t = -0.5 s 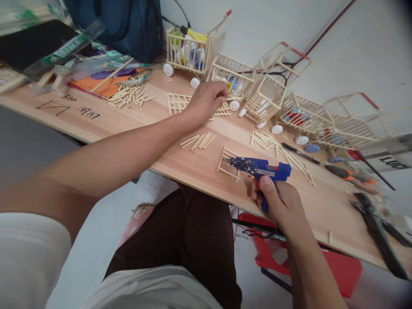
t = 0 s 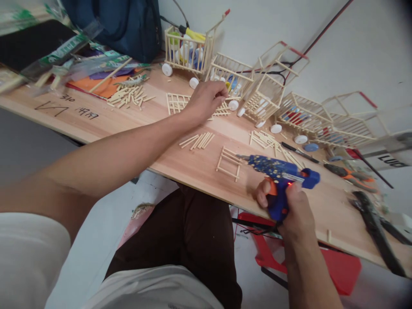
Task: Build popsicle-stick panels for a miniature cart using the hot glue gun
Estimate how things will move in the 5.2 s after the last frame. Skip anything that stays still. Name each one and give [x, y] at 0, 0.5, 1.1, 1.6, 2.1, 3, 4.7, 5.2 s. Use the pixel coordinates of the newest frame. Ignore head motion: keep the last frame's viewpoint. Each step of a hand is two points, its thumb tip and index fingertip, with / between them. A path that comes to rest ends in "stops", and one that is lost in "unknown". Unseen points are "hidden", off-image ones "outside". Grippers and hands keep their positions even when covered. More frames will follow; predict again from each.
blue hot glue gun: [273, 176] [286, 184] [283, 183] [283, 184] [283, 185] [284, 184] outside [342, 190]
left hand: [220, 101]/[227, 103] [222, 101]/[226, 103] [222, 101]/[225, 104] [225, 100]/[225, 103] [222, 101]/[224, 104] [220, 101]/[224, 103] [219, 96]/[223, 98] [218, 91]/[221, 93]

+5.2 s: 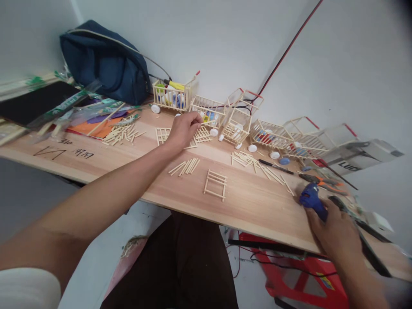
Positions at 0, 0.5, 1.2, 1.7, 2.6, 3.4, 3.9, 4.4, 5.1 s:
blue hot glue gun: [313, 199] [321, 209] stops
short wooden stick: hidden [220, 136] [223, 180] [216, 181] stops
left hand: [199, 126]/[201, 127] [215, 136]/[217, 140] [217, 177]/[217, 179] [198, 174]/[203, 178] [202, 177]/[205, 181] [205, 179]/[207, 183] [205, 179]/[210, 183] stops

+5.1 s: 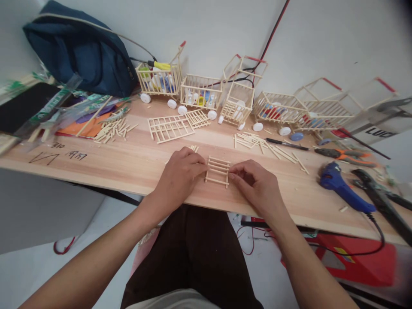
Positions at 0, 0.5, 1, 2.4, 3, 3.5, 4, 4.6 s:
right hand: [231, 175]/[230, 174] [230, 174]/[230, 174] [233, 173]/[231, 173] [235, 182]/[221, 174] stops

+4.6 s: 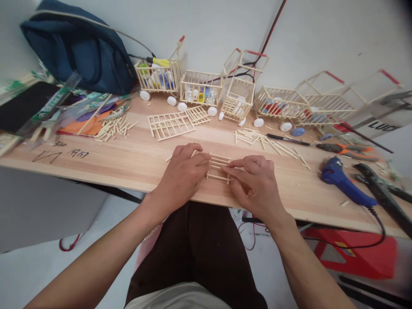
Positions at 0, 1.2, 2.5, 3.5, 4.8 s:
left hand: [208, 170]/[211, 171] [208, 170]/[211, 171] [209, 170]/[211, 171] [212, 172]/[214, 170] [196, 162]/[216, 156]
right hand: [234, 178]/[223, 171] [237, 175]/[229, 171] [241, 176]/[233, 171] [234, 175]/[230, 173] [247, 173]/[241, 173]

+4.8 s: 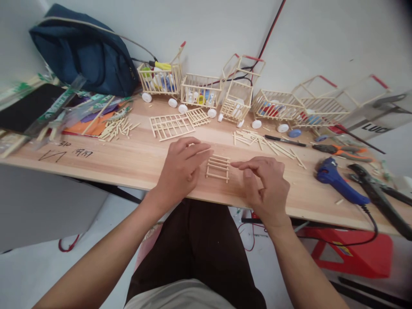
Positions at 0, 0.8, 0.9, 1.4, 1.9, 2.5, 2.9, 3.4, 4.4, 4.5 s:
blue hot glue gun: [337, 180] [337, 180] [337, 180] [337, 180] [332, 176] [342, 174] [349, 178] [369, 158] [247, 172] [247, 172]
short wooden stick: hidden [178, 150] [174, 147] [199, 144] [193, 141] [207, 91] [201, 99] [198, 103] hidden hidden
left hand: [196, 161]/[215, 155] [168, 152]/[171, 156] [162, 148]/[168, 151] [194, 150]/[193, 150] [188, 148]/[190, 148] [201, 100]/[204, 101] [193, 106]/[196, 108] stops
right hand: [245, 171]/[239, 171] [250, 164]/[240, 165] [252, 164]/[242, 163] [265, 160]/[267, 166] [316, 182]/[333, 173] [330, 179]/[352, 168] [332, 181]/[355, 177] [367, 171]/[337, 169] [245, 184]/[247, 197] [245, 185]/[249, 199]

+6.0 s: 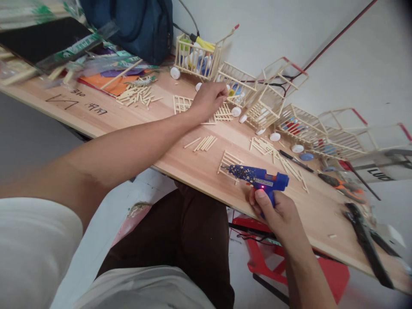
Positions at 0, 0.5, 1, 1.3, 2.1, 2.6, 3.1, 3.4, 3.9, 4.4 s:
blue hot glue gun: [260, 179] [260, 179] [273, 181] [299, 192] [280, 194] [278, 193] [279, 194] [279, 194] [296, 195] hidden
left hand: [222, 100]/[225, 102] [223, 100]/[226, 102] [223, 99]/[226, 102] [223, 99]/[225, 102] [227, 98]/[226, 103] [227, 98]/[224, 103] [228, 99]/[226, 102] [226, 99]/[225, 103] [224, 97]/[225, 101] [226, 91]/[228, 94]
right hand: [255, 190]/[255, 208] [254, 190]/[255, 208] [275, 191]/[262, 203] [297, 203]/[281, 212] [276, 206]/[271, 222] [272, 207]/[270, 221] [272, 206]/[272, 222] [273, 206]/[276, 226] [297, 207]/[281, 218] unknown

